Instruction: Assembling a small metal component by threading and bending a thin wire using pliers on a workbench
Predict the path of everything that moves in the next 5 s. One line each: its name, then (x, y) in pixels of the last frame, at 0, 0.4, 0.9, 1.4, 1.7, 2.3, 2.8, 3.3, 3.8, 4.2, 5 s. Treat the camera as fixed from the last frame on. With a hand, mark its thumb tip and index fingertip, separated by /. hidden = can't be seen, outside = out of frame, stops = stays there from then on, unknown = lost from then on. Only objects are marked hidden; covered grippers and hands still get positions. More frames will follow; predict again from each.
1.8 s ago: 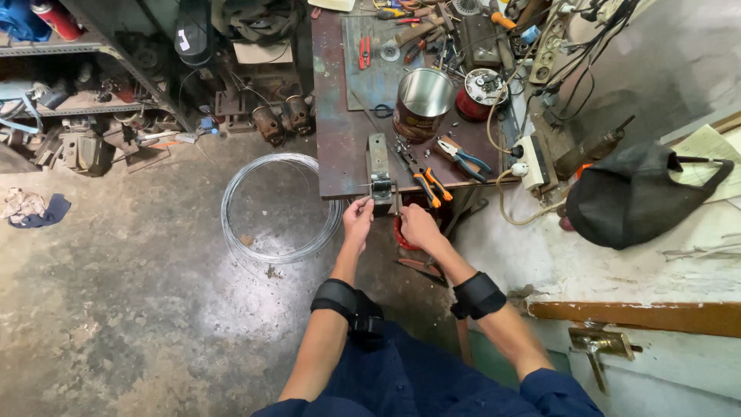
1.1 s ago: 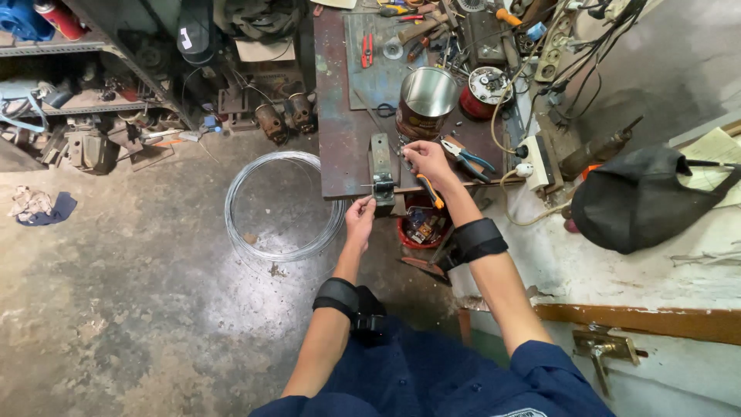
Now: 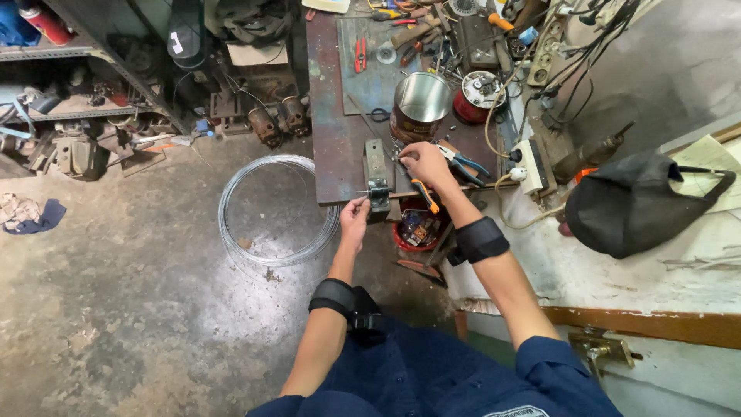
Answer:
metal hand crank: (395, 174) (391, 206) (396, 177) (393, 209) (394, 183) (390, 203) (389, 211) (389, 207) (392, 212) (390, 180) (392, 188)
left hand: (368, 202)/(369, 198) (367, 198)/(364, 197) (368, 198)/(360, 192) (367, 196)/(360, 190) (365, 194)/(357, 186) (363, 195)/(354, 186) (363, 197)/(357, 188) (362, 203)/(364, 201) (362, 203)/(364, 202) (362, 204)/(363, 202) (363, 201)/(357, 194)
right hand: (401, 163)/(401, 157) (397, 224)/(399, 218) (405, 168)/(402, 155) (408, 235)/(402, 224) (404, 179)/(398, 172) (398, 214)/(389, 188) (392, 238)/(395, 210) (390, 235)/(393, 207) (401, 225)/(401, 219) (396, 163)/(399, 160) (401, 182)/(403, 179)

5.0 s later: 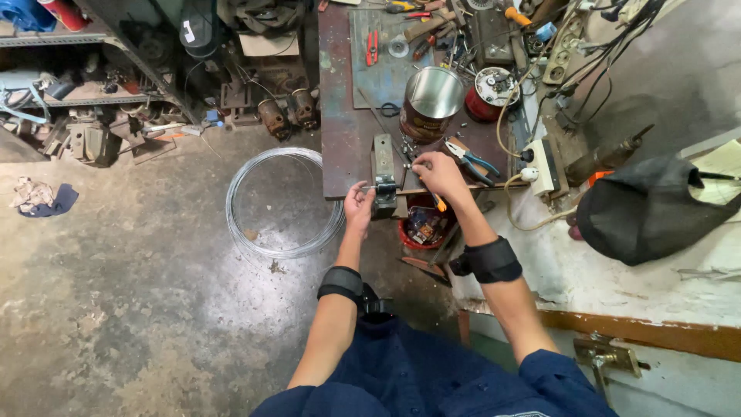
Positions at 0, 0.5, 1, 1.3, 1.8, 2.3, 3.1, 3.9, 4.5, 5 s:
metal hand crank: (404, 176) (398, 202) (399, 172) (397, 168) (400, 160) (399, 178) (403, 169) (402, 200) (400, 193) (404, 177)
left hand: (374, 189)/(368, 181) (370, 187)/(362, 177) (370, 186)/(361, 176) (366, 188)/(358, 179) (369, 195)/(370, 191) (368, 198)/(369, 195) (369, 196)/(370, 193) (367, 194)/(366, 193) (367, 193)/(358, 200) (368, 191)/(359, 200)
right hand: (413, 170)/(415, 167) (402, 210)/(403, 210) (405, 156)/(404, 156) (401, 152)/(400, 152) (410, 149)/(409, 141) (404, 186)/(403, 169) (411, 156)/(412, 154) (410, 213)/(412, 212) (403, 194)/(402, 189) (410, 166)/(409, 165)

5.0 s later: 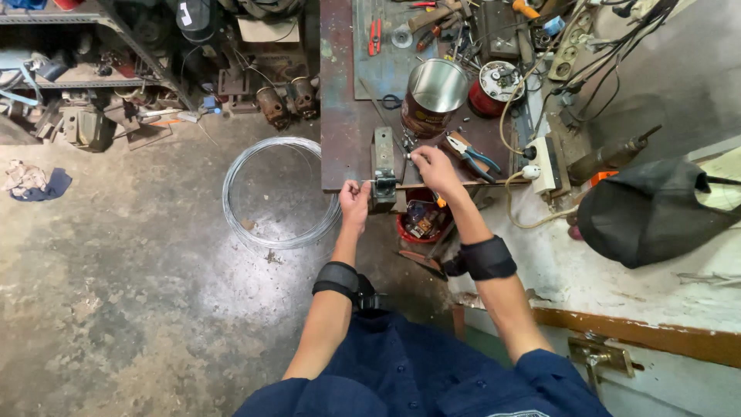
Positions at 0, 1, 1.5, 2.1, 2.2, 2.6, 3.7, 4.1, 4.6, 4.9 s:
metal hand crank: (404, 169) (399, 192) (403, 161) (404, 201) (404, 197) (403, 165) stops
left hand: (368, 183)/(358, 192) (368, 190)/(369, 185) (370, 192)/(371, 188) stops
right hand: (411, 158)/(410, 157) (403, 200)/(405, 203) (409, 149)/(407, 145) (409, 218)/(409, 211) (411, 211)/(411, 206) (410, 148)/(412, 147) (408, 148)/(409, 146) (401, 166)/(403, 166) (403, 163)/(405, 163) (406, 157)/(407, 157)

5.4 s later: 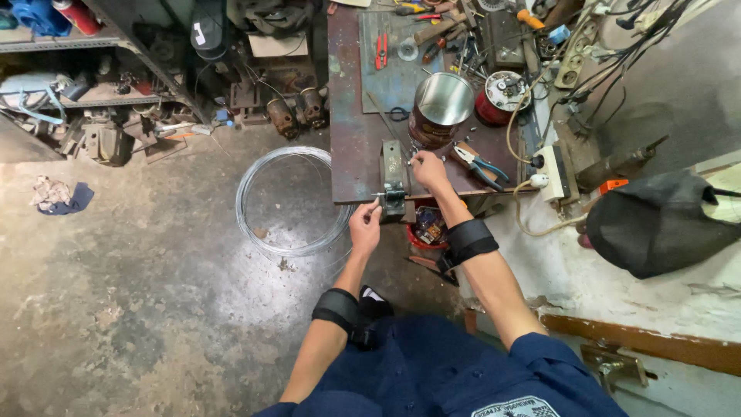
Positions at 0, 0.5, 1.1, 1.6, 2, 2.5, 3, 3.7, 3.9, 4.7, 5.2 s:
metal hand crank: (410, 176) (404, 185) (407, 209) (406, 176) (405, 204) (411, 188) (405, 210) (405, 183) (408, 207) (408, 203) (411, 172)
right hand: (412, 161)/(413, 161) (407, 173)/(407, 173) (411, 221)/(412, 223) (414, 160)/(413, 156) (410, 208)/(410, 208) (418, 181)/(418, 177) (412, 215)/(416, 216) (407, 172)/(409, 167) (414, 216)/(412, 208) (414, 210)/(416, 207) (417, 154)/(416, 152)

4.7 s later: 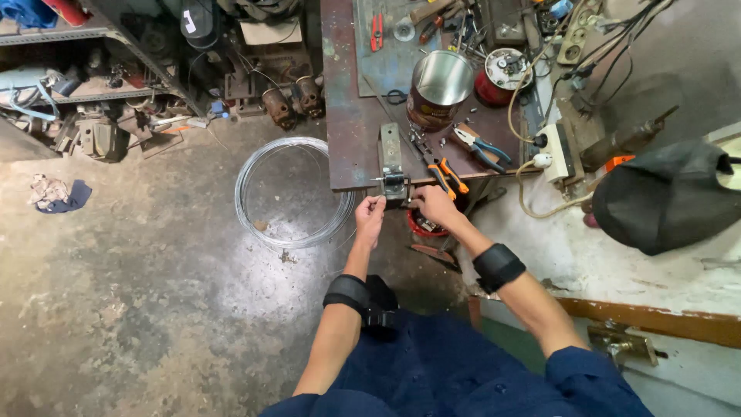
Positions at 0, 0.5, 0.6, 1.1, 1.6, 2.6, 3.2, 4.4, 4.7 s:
metal hand crank: (409, 193) (413, 162) (409, 159) (416, 193) (411, 169) (412, 176) (416, 171) (418, 158) (413, 174)
right hand: (415, 201)/(417, 197) (419, 143)/(418, 141) (413, 147)/(413, 145) (422, 208)/(423, 205) (418, 167)/(412, 161) (414, 174)/(414, 172) (427, 167)/(426, 161) (427, 143)/(426, 139) (415, 176)/(415, 170)

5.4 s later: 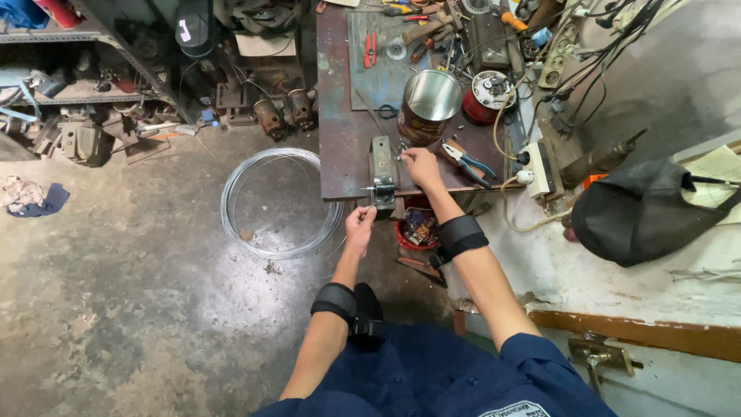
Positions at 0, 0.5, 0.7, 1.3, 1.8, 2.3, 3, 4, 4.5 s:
metal hand crank: (399, 170) (404, 202) (404, 179) (405, 206) (400, 172) (404, 202) (399, 185) (401, 188) (407, 188)
right hand: (403, 156)/(404, 153) (414, 211)/(414, 209) (411, 167)/(412, 165) (411, 217)/(415, 219) (403, 157)/(406, 155) (412, 217)/(413, 209) (402, 188)/(402, 182) (405, 186)/(403, 180) (417, 187)/(417, 181)

